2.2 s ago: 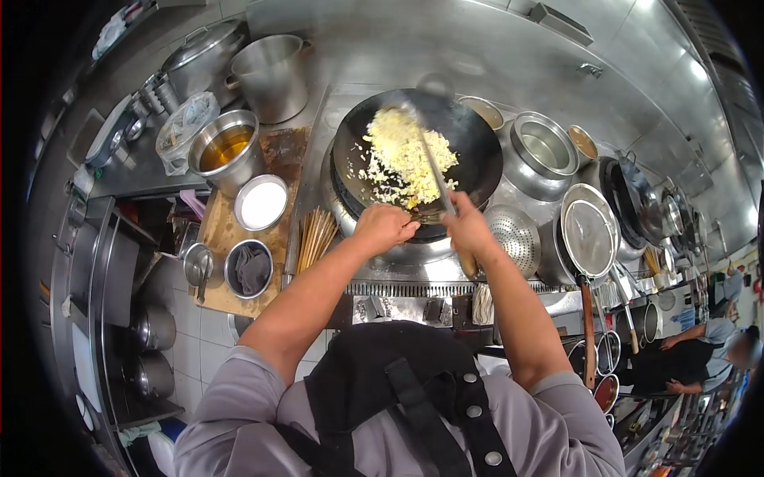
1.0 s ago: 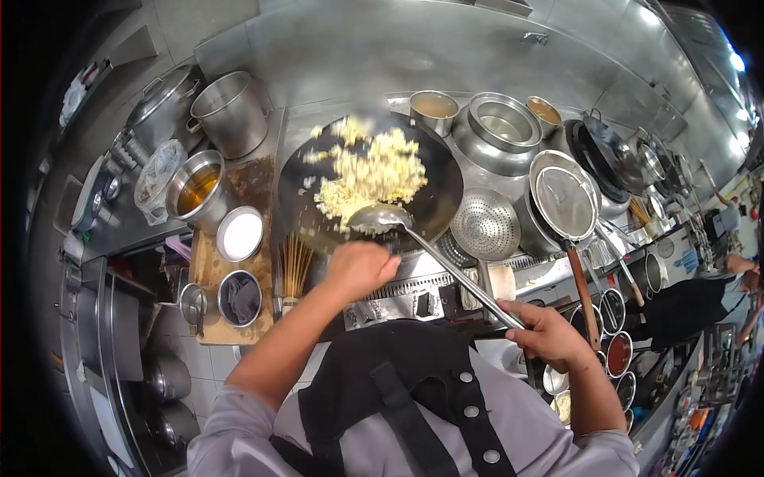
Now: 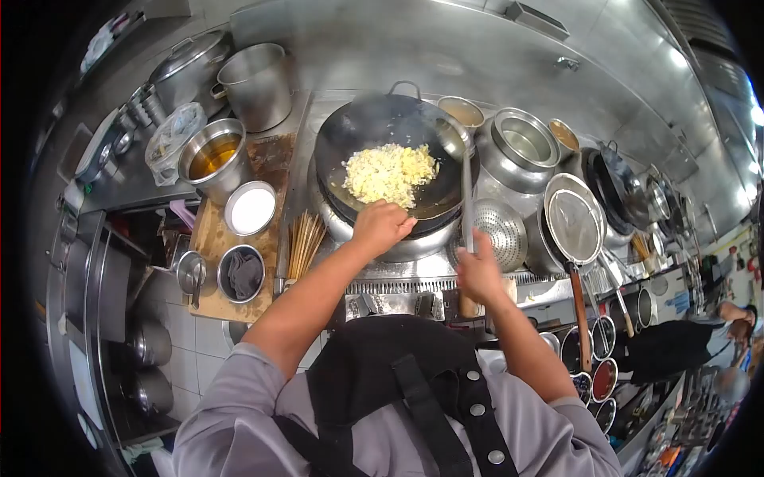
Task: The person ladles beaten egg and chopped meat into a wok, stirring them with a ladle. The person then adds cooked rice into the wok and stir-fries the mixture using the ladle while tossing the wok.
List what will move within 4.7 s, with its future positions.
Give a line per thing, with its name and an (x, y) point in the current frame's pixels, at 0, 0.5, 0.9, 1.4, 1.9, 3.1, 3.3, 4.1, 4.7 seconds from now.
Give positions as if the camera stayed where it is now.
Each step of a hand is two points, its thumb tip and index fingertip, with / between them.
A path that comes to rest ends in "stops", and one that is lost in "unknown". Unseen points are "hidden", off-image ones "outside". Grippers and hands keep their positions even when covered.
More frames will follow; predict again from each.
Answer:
large black wok: (395, 157) (393, 158) (394, 157) (391, 160) (375, 203) (399, 169) (393, 198) (394, 159) (395, 158)
long steel ladle with wooden grip: (467, 205) (422, 206) (416, 204) (404, 200) (444, 225) (451, 239) (448, 238) (422, 202) (445, 206)
left hand: (413, 222)/(397, 225) (405, 223)/(394, 223) (404, 224)/(392, 225) (405, 222)/(393, 227) (408, 292)/(393, 300) (416, 249)/(398, 252) (410, 297)/(388, 297) (412, 223)/(396, 226) (412, 223)/(395, 225)
right hand: (462, 251)/(470, 231) (445, 244)/(441, 229) (446, 249)/(440, 235) (437, 250)/(434, 222) (474, 296)/(473, 265) (493, 311)/(490, 281) (487, 312)/(485, 279) (430, 247)/(437, 223) (465, 263)/(462, 241)

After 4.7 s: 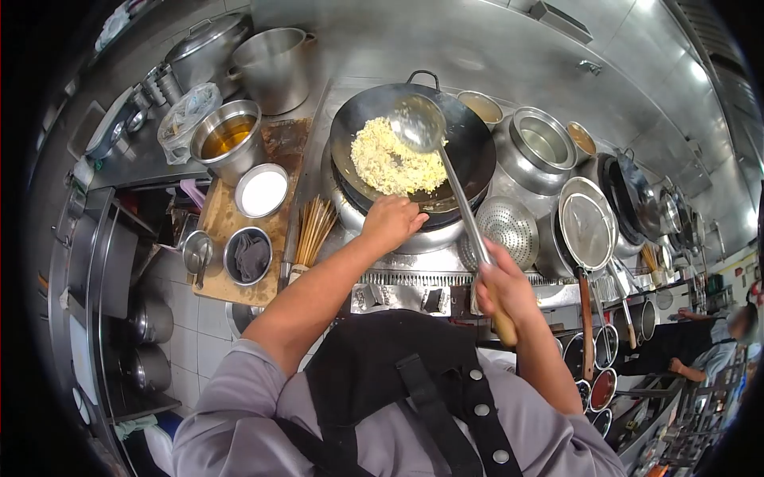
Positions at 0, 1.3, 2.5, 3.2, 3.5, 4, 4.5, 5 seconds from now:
large black wok: (413, 148) (415, 146) (441, 179) (414, 152) (410, 150) (413, 149) (418, 150) (422, 149)
long steel ladle with wooden grip: (461, 200) (425, 176) (505, 276) (472, 236) (452, 207) (430, 188) (476, 191) (463, 176)
left hand: (426, 215)/(408, 216) (425, 212)/(409, 215) (453, 264)/(429, 266) (430, 213)/(410, 217) stops
right hand: (478, 260)/(476, 238) (443, 222)/(445, 198) (551, 335)/(543, 305) (472, 308)/(483, 281) (450, 241)/(461, 224) (446, 226)/(443, 212) (489, 241)/(486, 224) (478, 203)/(474, 193)

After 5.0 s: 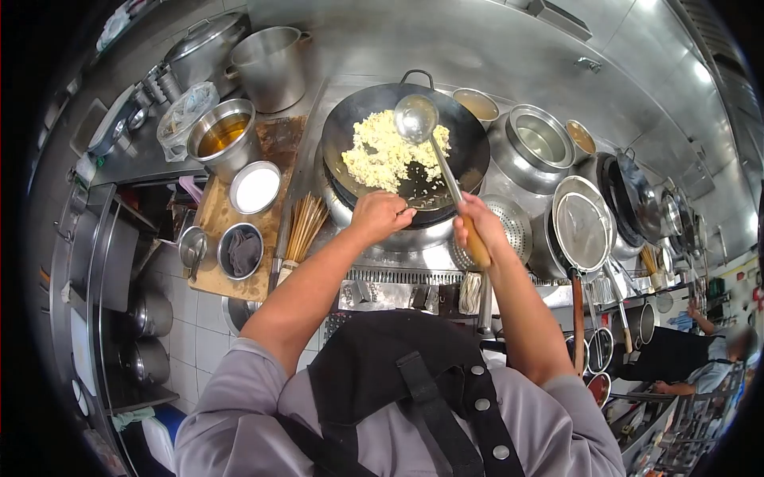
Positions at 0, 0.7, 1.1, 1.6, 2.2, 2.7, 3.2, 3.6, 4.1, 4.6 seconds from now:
large black wok: (406, 147) (401, 166) (403, 182) (401, 174) (404, 161) (398, 150) (401, 146) (396, 161) (401, 159) (391, 171)
long steel ladle with wooden grip: (446, 174) (451, 238) (459, 247) (460, 261) (456, 255) (442, 214) (426, 185) (455, 243) (453, 249) (505, 247)
left hand: (413, 209)/(396, 211) (420, 220)/(398, 226) (409, 280)/(387, 281) (409, 265)/(386, 265) (414, 244)/(392, 246) (412, 211)/(393, 215) (412, 209)/(393, 213) (419, 235)/(396, 241) (415, 238)/(396, 239) (410, 240)/(387, 243)
right hand: (461, 201)/(458, 191) (506, 305)/(499, 275) (499, 316)/(497, 282) (501, 336)/(502, 304) (493, 325)/(494, 291) (440, 252)/(455, 230) (437, 229)/(440, 212) (504, 308)/(499, 273) (491, 318)/(493, 284) (453, 356)/(477, 332)

